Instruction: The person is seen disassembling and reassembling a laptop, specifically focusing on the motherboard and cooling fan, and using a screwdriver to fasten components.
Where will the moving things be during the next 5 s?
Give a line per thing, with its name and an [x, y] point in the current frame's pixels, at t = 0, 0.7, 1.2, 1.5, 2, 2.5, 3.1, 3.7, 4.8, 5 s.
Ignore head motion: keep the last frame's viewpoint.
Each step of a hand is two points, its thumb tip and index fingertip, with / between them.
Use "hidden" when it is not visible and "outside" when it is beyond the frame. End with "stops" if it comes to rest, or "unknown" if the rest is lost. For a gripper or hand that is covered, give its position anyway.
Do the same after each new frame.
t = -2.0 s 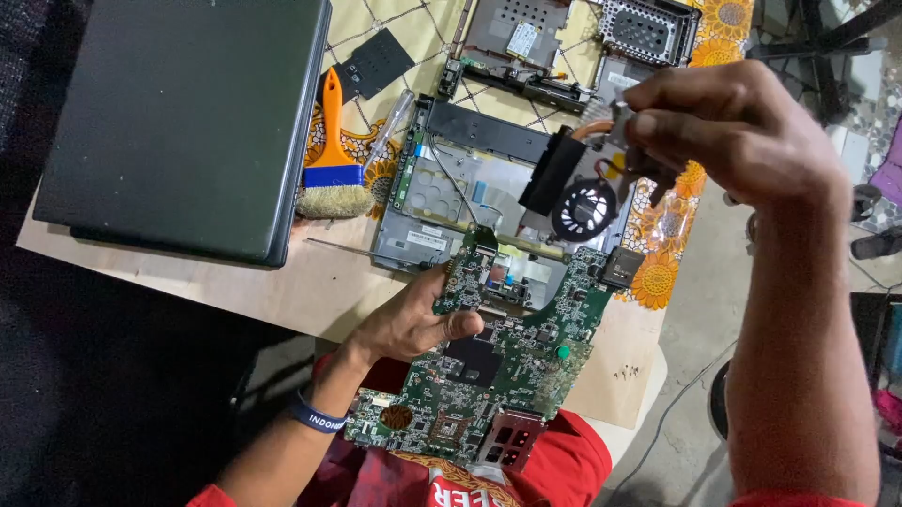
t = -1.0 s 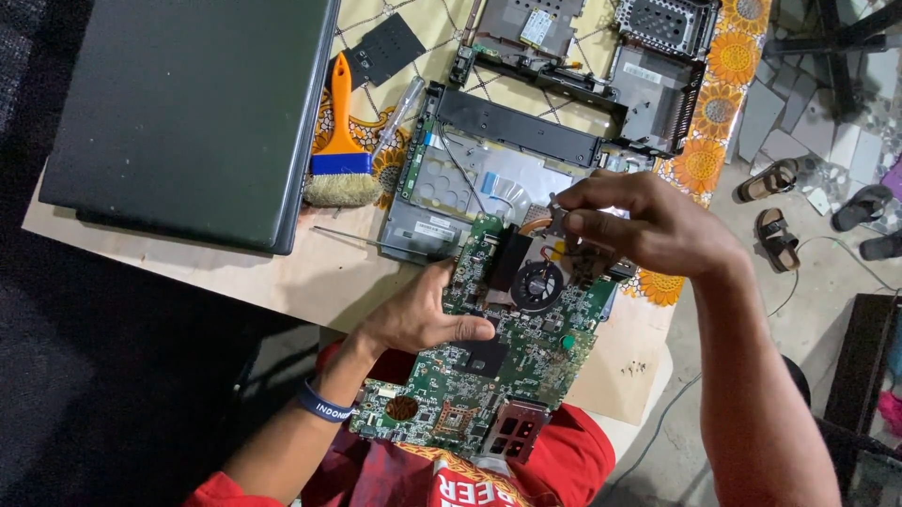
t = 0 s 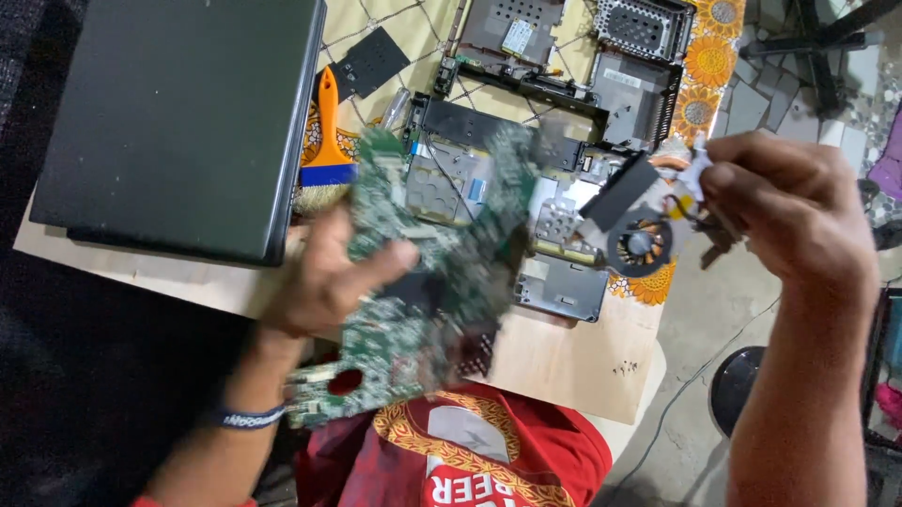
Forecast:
green laptop motherboard: [430, 275] [494, 172] [484, 204] [487, 206] [484, 204] [485, 201] [486, 202] [498, 184] [503, 196] [503, 194]
cooling fan with heatsink: [653, 218] [704, 309] [651, 292] [598, 264] [610, 256] [622, 296] [615, 298] [618, 299] [622, 298] [615, 292]
left hand: [409, 247]/[418, 221] [531, 200]/[576, 173] [483, 276]/[516, 216] [508, 299]/[517, 219] [470, 279]/[454, 218] [380, 230]/[355, 202] [384, 211]/[352, 202] [393, 201]/[369, 201] [406, 243]/[387, 221] [398, 240]/[384, 221]
right hand: [710, 175]/[701, 179] [761, 292]/[744, 283] [709, 301]/[696, 290] [640, 281]/[644, 278] [652, 281]/[655, 277] [657, 319]/[655, 314] stops

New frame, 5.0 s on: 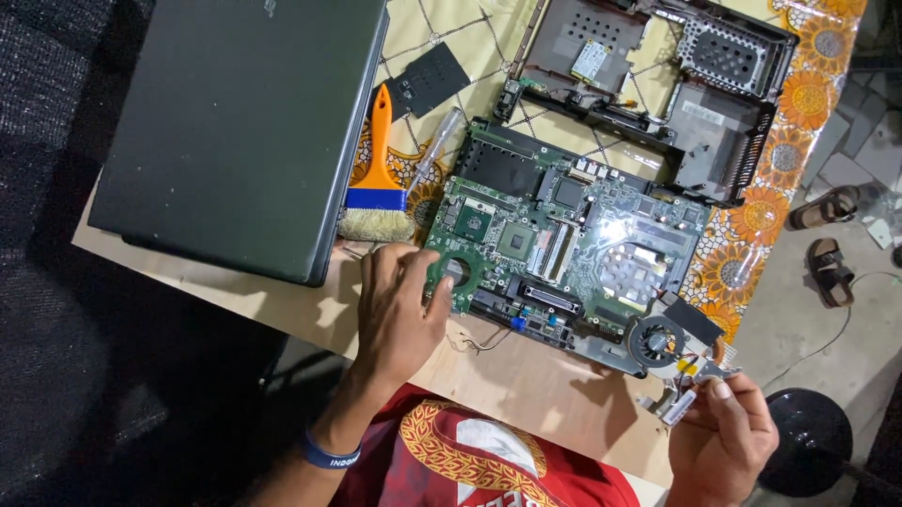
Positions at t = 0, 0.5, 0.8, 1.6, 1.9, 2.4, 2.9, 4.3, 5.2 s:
green laptop motherboard: [561, 235] [559, 235] [559, 235] [559, 235] [559, 235] [559, 235] [559, 235] [609, 271] [622, 306]
cooling fan with heatsink: [674, 352] [611, 333] [547, 349] [535, 351] [528, 352] [536, 365] [571, 391] [597, 428] [598, 427]
left hand: [447, 279]/[433, 258] [469, 323]/[481, 311] [496, 351]/[487, 373] [484, 357]/[486, 371] [477, 357]/[478, 378] [488, 381]/[485, 393] [454, 332]/[453, 313] [457, 329]/[437, 321] [453, 371]/[428, 365]
right hand: [719, 388]/[720, 379] [658, 366]/[662, 353] [601, 373]/[603, 359] [586, 377]/[587, 353] [577, 381]/[578, 351] [586, 384]/[586, 357] [625, 403]/[621, 378] [649, 435]/[641, 414] [647, 434]/[641, 414]

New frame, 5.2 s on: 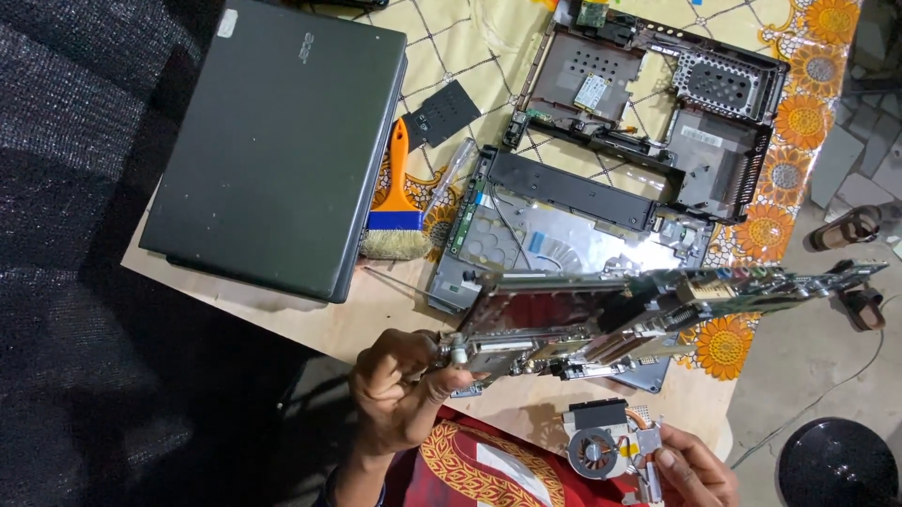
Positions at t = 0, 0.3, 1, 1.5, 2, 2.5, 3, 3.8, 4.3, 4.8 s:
green laptop motherboard: [620, 313] [598, 284] [568, 259] [564, 251] [579, 252] stops
cooling fan with heatsink: [612, 445] [613, 445] [635, 424] [592, 364] [593, 341] [563, 387] [544, 379] [544, 350] [556, 350] [535, 306]
left hand: [462, 373]/[439, 367] [463, 350]/[438, 355] [450, 277]/[455, 286] [453, 259]/[454, 263] [469, 272]/[462, 258] [532, 376]/[535, 371] [515, 381]/[502, 390] [511, 370]/[496, 377] [521, 378]/[517, 385] [508, 340]/[500, 357]
right hand: [661, 452]/[655, 432] [663, 454]/[656, 431] [699, 420]/[685, 398] [641, 341]/[629, 328] [645, 311]/[624, 305] [601, 344]/[578, 336] [604, 315]/[586, 295] [592, 378]/[579, 361] [595, 383]/[602, 345] [522, 361]/[558, 281]

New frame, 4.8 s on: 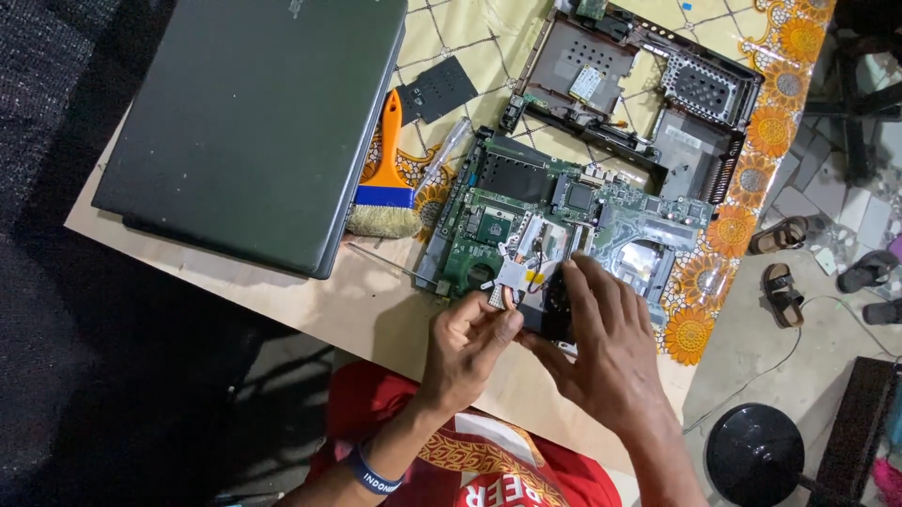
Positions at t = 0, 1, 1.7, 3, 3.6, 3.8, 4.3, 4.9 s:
cooling fan with heatsink: [540, 287] [515, 224] [518, 222] [533, 227] [539, 229] stops
left hand: [515, 320]/[503, 336] [442, 264]/[445, 247] [460, 246]/[463, 234] [510, 270]/[514, 221] [524, 271]/[546, 224] stops
right hand: [522, 342]/[563, 263] [512, 271]/[523, 220] [507, 272]/[529, 222] [627, 324]/[653, 287] [638, 327]/[652, 307] stops

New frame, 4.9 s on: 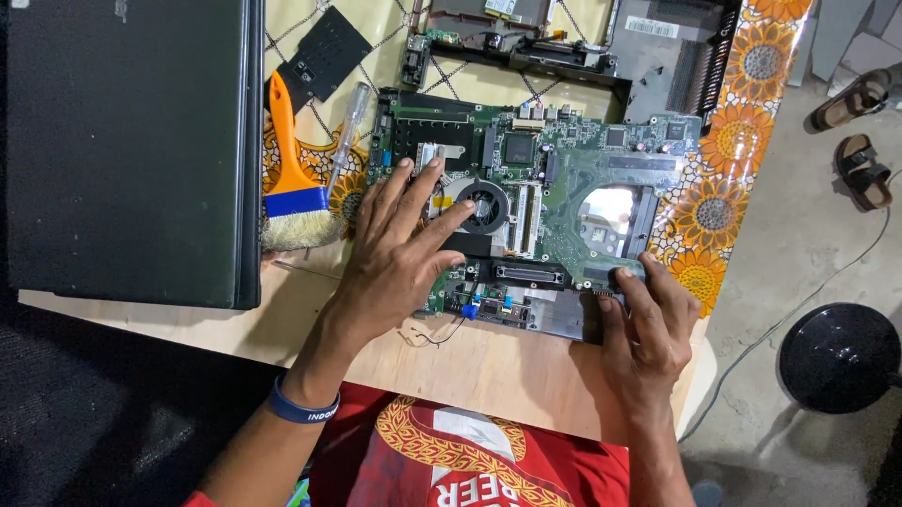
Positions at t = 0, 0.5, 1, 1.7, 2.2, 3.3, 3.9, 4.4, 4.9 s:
cooling fan with heatsink: [465, 206] [462, 208] [441, 206] [423, 205] [420, 207] [398, 345] [421, 314] [448, 220] [432, 189]
left hand: [458, 257]/[469, 200] [458, 260]/[465, 197] [437, 252]/[367, 173] [395, 246]/[368, 206] [378, 242]/[355, 206] [361, 372]/[377, 381] [374, 359]/[384, 374] [390, 325]/[397, 304] [361, 240]/[367, 223]
right hand: [608, 297]/[621, 275] [604, 300]/[620, 273] [491, 282]/[530, 215] [439, 264]/[465, 192] [443, 270]/[470, 214] [502, 398]/[503, 387] [482, 351]/[481, 347] [501, 228]/[502, 240] [483, 191]/[482, 186]

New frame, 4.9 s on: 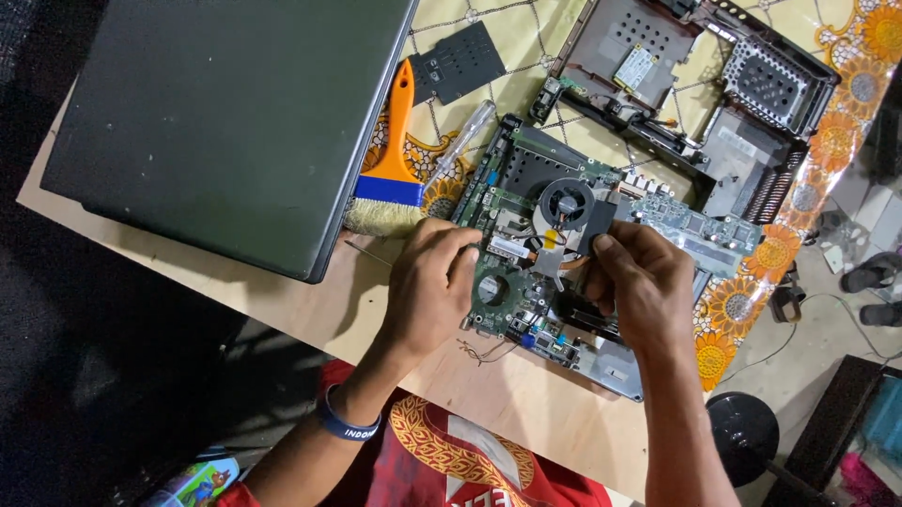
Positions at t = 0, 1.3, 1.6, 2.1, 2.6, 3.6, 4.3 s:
cooling fan with heatsink: [558, 225] [557, 224] [565, 225] [569, 229] [556, 229] [537, 291] [535, 294]
left hand: [468, 250]/[478, 236] [481, 250]/[483, 248] [476, 248]/[483, 246] [478, 248]/[485, 244] [482, 251]/[483, 248] [466, 312]/[459, 301] [468, 314]/[458, 308]
right hand: [605, 241]/[597, 235] [604, 244]/[603, 238] [613, 244]/[611, 241] [615, 244]/[612, 243] [603, 242]/[599, 241] [574, 319]/[581, 302] [568, 321]/[573, 309]

